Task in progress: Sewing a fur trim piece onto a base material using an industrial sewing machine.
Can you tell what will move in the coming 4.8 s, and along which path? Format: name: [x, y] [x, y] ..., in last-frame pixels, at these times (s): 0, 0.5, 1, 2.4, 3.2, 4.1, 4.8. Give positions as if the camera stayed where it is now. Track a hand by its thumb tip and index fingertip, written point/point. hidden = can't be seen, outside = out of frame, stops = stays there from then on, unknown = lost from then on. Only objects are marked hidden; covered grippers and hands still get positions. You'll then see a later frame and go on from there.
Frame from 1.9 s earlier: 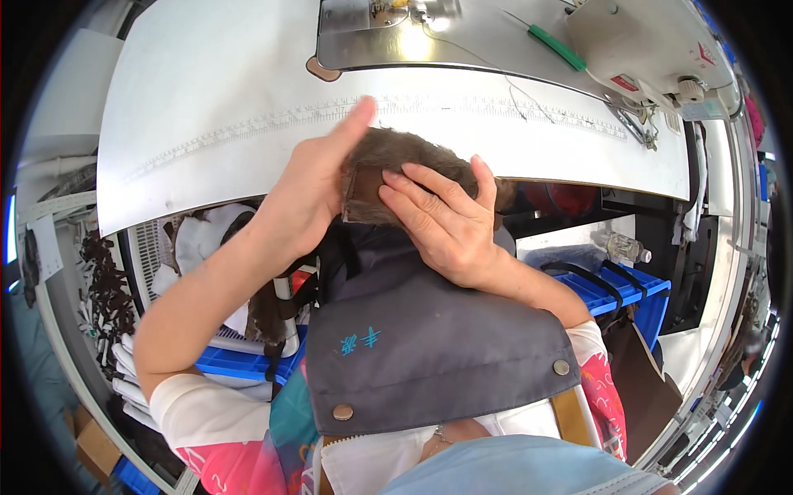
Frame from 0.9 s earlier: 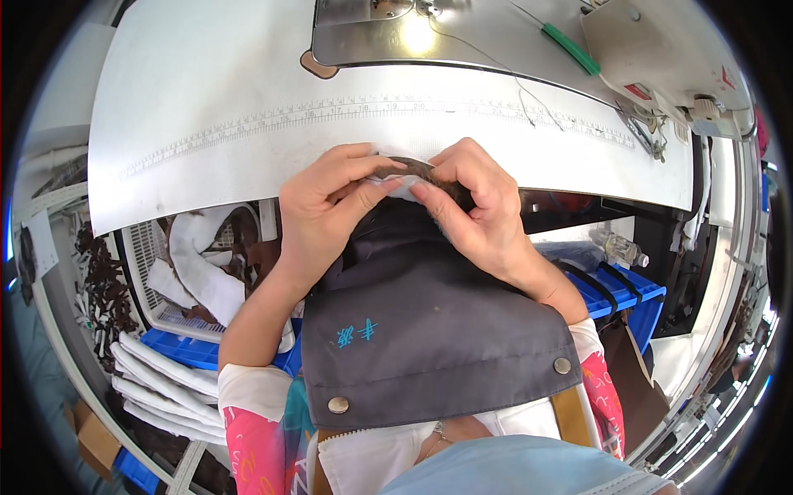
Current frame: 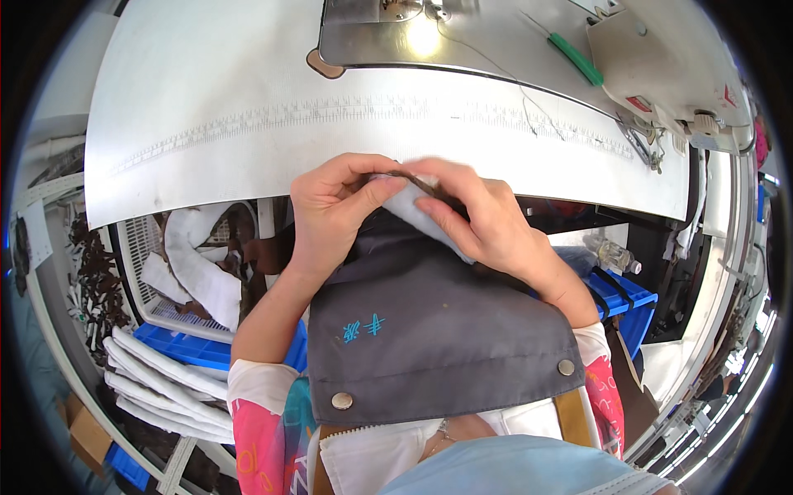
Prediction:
brown fur strip with white backing and brown ribbon: [415, 200] [389, 147] [400, 128] [405, 116] [415, 117] [382, 170] [379, 182]
left hand: [386, 176]/[391, 161] [379, 31]/[389, 19] [345, 55]/[368, 27] [358, 16]/[377, 3] [402, 94]/[400, 81] [381, 240]/[390, 226] [394, 283]/[366, 286]
right hand: [426, 199]/[422, 177] [399, 78]/[384, 65] [409, 62]/[403, 49] [416, 35]/[417, 32] [442, 99]/[454, 109] [394, 45]/[386, 67] [376, 224]/[363, 228]

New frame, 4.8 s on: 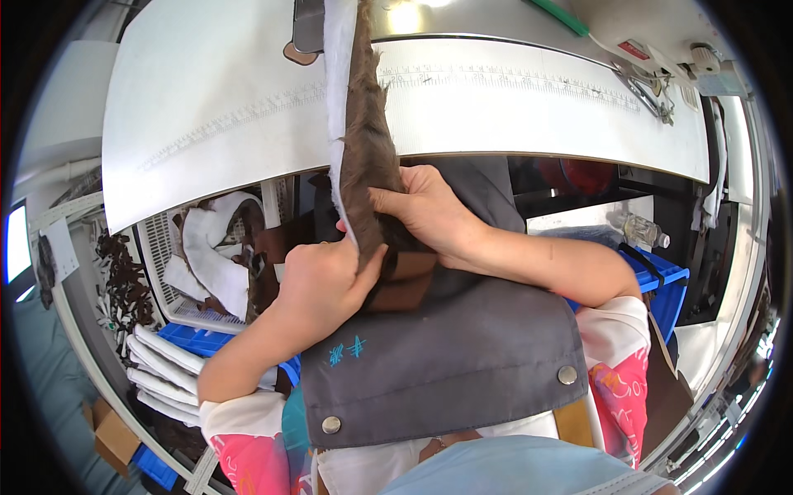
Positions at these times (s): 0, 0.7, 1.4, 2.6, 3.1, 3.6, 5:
brown fur strip with white backing and brown ribbon: [359, 155] [374, 127] [371, 103] [366, 105] [367, 101] [366, 105] [355, 95]
green-handled awl: [553, 11] [553, 11] [404, 47] [396, 132] [393, 92] [393, 62] [413, 104]
left hand: [384, 257]/[357, 262] [364, 70]/[363, 34] [359, 78]/[362, 38] [355, 86]/[359, 52] [353, 44]/[356, 15] [353, 39]/[357, 7] [346, 50]/[354, 23]
right hand: [359, 196]/[348, 202] [382, 226]/[391, 228] [406, 65]/[417, 35] [423, 152]/[400, 101] [412, 108]/[389, 60] [400, 90]/[400, 48] [435, 126]/[418, 84]

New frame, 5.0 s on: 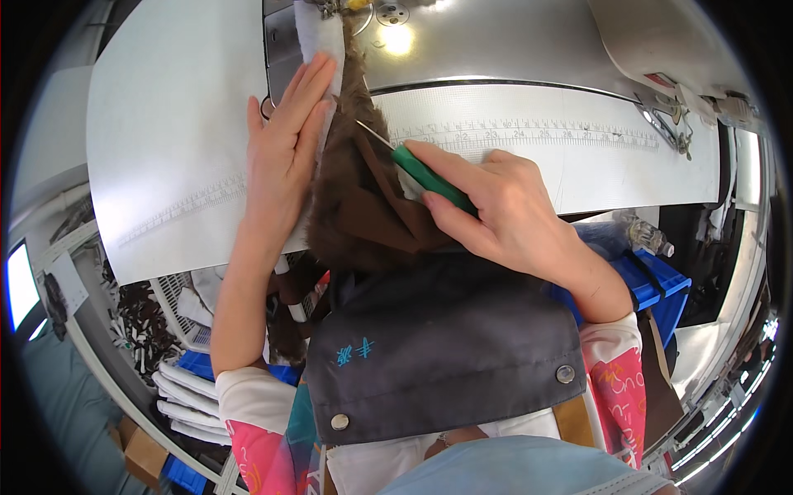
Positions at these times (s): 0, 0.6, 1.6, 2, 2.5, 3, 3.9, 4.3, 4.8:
brown fur strip with white backing and brown ribbon: [347, 161] [362, 165] [358, 139] [336, 153] [352, 172] [355, 181] [346, 188] [355, 182] [344, 180]
green-handled awl: [413, 166] [472, 181] [400, 178] [387, 143] [407, 240] [480, 173] [466, 208] [404, 167] [387, 179]
left hand: [328, 106]/[335, 65] [348, 143]/[345, 99] [345, 107]/[345, 70] [307, 78]/[308, 56] [345, 231]/[345, 228] [368, 242]/[374, 234] [356, 250]/[370, 238] [366, 250]/[384, 254] [277, 166]/[287, 158]
right hand: [439, 199]/[418, 149] [465, 229]/[451, 175] [419, 194]/[398, 147] [416, 169]/[402, 127] [417, 257]/[403, 237] [421, 219]/[438, 167] [469, 239]/[455, 203] [427, 187]/[416, 161] [432, 209]/[399, 163]

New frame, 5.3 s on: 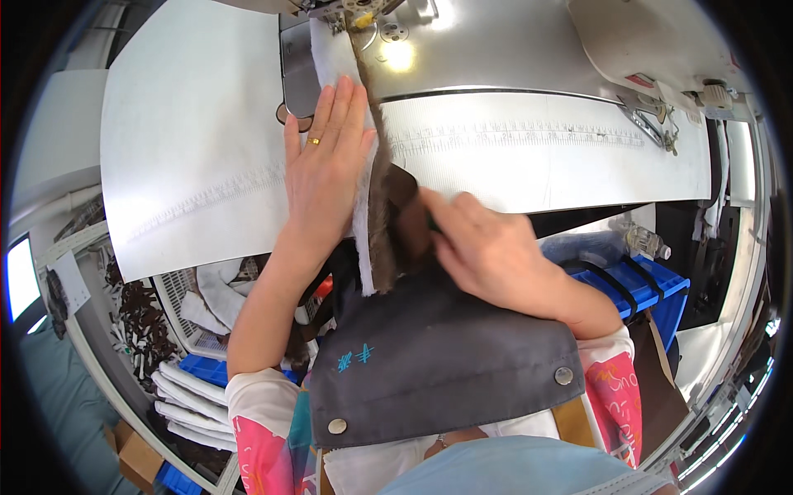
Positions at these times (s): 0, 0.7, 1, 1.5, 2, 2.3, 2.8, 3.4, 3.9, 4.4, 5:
brown fur strip with white backing and brown ribbon: [374, 167] [376, 170] [377, 155] [372, 134] [355, 135] [365, 135] [370, 131] [371, 132] [372, 127] [374, 125] [369, 103]
green-handled awl: hidden hidden hidden hidden [433, 160] [357, 245] [442, 115] [377, 110] [451, 167] hidden hidden
left hand: [367, 134]/[360, 90] [364, 137]/[360, 92] [363, 144]/[362, 107] [353, 91]/[356, 55] [346, 78]/[351, 50] [349, 115]/[350, 71] [361, 133]/[358, 91] [362, 133]/[361, 90] [358, 140]/[361, 99] [359, 138]/[361, 97] [354, 95]/[354, 58]
right hand: [447, 230]/[425, 181] [417, 169]/[389, 124] [430, 197]/[400, 155] [411, 138]/[382, 100] [440, 177]/[445, 143] [388, 238]/[387, 227] [470, 153]/[461, 106] [397, 134]/[394, 93] [456, 190]/[437, 142] [415, 170]/[390, 129] [412, 149]/[388, 113]

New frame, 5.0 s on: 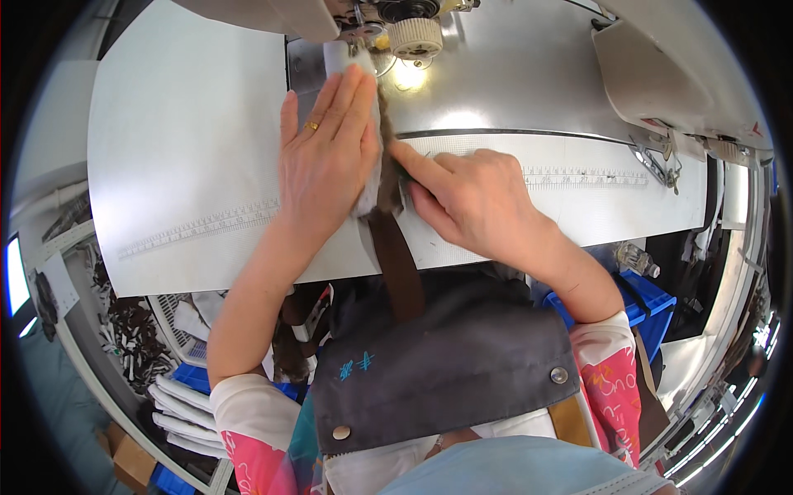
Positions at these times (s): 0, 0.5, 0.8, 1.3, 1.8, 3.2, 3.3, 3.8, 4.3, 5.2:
brown fur strip with white backing and brown ribbon: [380, 134] [371, 126] [369, 125] [368, 120] [366, 129] [364, 118] [358, 122] [360, 115] [360, 114] [352, 66]
green-handled awl: hidden [413, 173] [412, 196] [409, 229] [381, 249] [388, 216] [409, 239] [400, 162] [426, 115] [432, 91]
left hand: [363, 121]/[366, 82] [362, 148]/[360, 104] [362, 148]/[361, 103] [378, 165]/[377, 134] [367, 165]/[372, 134] [372, 188]/[379, 173] [371, 192]/[378, 176] [371, 192]/[378, 176] [364, 195]/[376, 179] [347, 93]/[352, 80]
right hand: [423, 185]/[401, 147] [427, 203]/[424, 147] [400, 174]/[400, 129] [437, 247]/[412, 208] [402, 261]/[410, 242] [417, 247]/[406, 203] [434, 260]/[419, 218] [439, 188]/[416, 148] [458, 131]/[436, 100] [458, 107]/[439, 82]

